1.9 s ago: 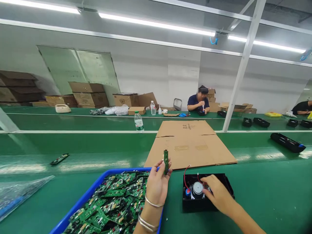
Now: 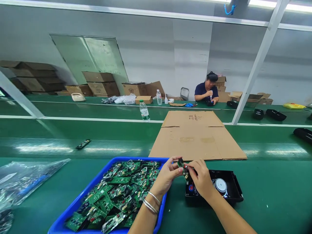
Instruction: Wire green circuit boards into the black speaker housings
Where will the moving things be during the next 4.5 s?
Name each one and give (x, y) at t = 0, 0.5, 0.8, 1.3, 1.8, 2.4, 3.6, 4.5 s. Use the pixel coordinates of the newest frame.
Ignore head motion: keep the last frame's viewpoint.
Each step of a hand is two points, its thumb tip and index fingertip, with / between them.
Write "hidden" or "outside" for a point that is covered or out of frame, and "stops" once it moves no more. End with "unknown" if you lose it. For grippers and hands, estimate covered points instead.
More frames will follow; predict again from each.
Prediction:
green circuit board: (184, 169) (183, 170) (184, 171) (190, 176) (205, 184) (196, 172) (198, 173) (201, 176)
left hand: (185, 168)/(183, 159) (185, 166)/(183, 164) (188, 167)/(185, 167) (195, 178)/(192, 172) (215, 185)/(209, 181) (201, 170)/(196, 167) (199, 173)/(199, 169) (202, 176)/(205, 174)
right hand: (190, 167)/(185, 167) (190, 168)/(185, 170) (189, 168)/(186, 173) (207, 166)/(203, 167) (213, 186)/(209, 183) (213, 183)/(208, 179) (205, 178)/(205, 182) (203, 180)/(201, 179)

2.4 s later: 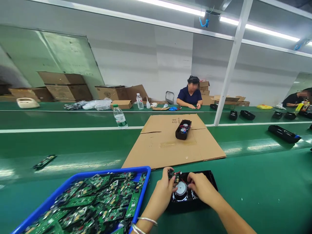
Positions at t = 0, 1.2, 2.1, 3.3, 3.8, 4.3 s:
green circuit board: (173, 177) (176, 178) (179, 181) (176, 179) (178, 181) (180, 179)
left hand: (177, 175)/(173, 172) (176, 178)/(177, 174) (177, 181)/(182, 179) (175, 180)/(176, 173) (177, 182)/(178, 172) (179, 179)/(182, 176)
right hand: (191, 186)/(187, 183) (184, 182)/(183, 187) (182, 185)/(179, 184) (184, 184)/(179, 191) (185, 181)/(184, 187) (182, 186)/(182, 177)

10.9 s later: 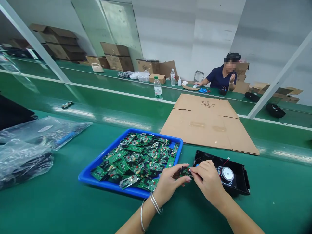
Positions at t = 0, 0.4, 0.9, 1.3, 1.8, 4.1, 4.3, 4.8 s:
green circuit board: (185, 172) (187, 176) (186, 175) (191, 176) (209, 166) hidden (209, 161) (207, 162)
left hand: (191, 177)/(190, 167) (194, 186)/(192, 168) (192, 183)/(192, 166) (195, 180)/(194, 174) (212, 168)/(212, 163) unknown
right hand: (193, 170)/(190, 173) (195, 172)/(192, 177) (194, 172)/(188, 173) (218, 184)/(213, 178) (216, 170)/(214, 172) (220, 162)/(220, 153) (221, 162)/(217, 163) (215, 168)/(211, 167)

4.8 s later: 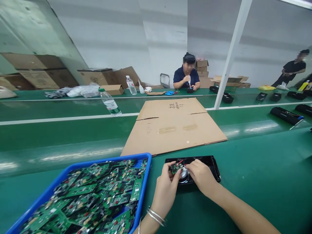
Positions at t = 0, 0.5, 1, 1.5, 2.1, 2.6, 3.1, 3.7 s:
black speaker housing: (192, 172) (192, 172) (192, 172) (192, 172) (191, 172) (241, 159) (272, 176) (266, 177)
green circuit board: (177, 167) (181, 170) (183, 171) (183, 173) (175, 169) (222, 161) (248, 176) (244, 180)
left hand: (180, 169)/(176, 164) (183, 172)/(182, 166) (182, 173)/(185, 167) (182, 174)/(188, 167) (182, 170)/(179, 170) (178, 177)/(177, 165) (184, 161)/(182, 161) (191, 167)/(190, 162)
right hand: (187, 169)/(184, 170) (189, 169)/(189, 176) (189, 171)/(190, 176) (186, 173)/(185, 169) (199, 181)/(194, 151) (243, 170)/(241, 153) (277, 186)/(284, 169) (272, 189)/(281, 172)

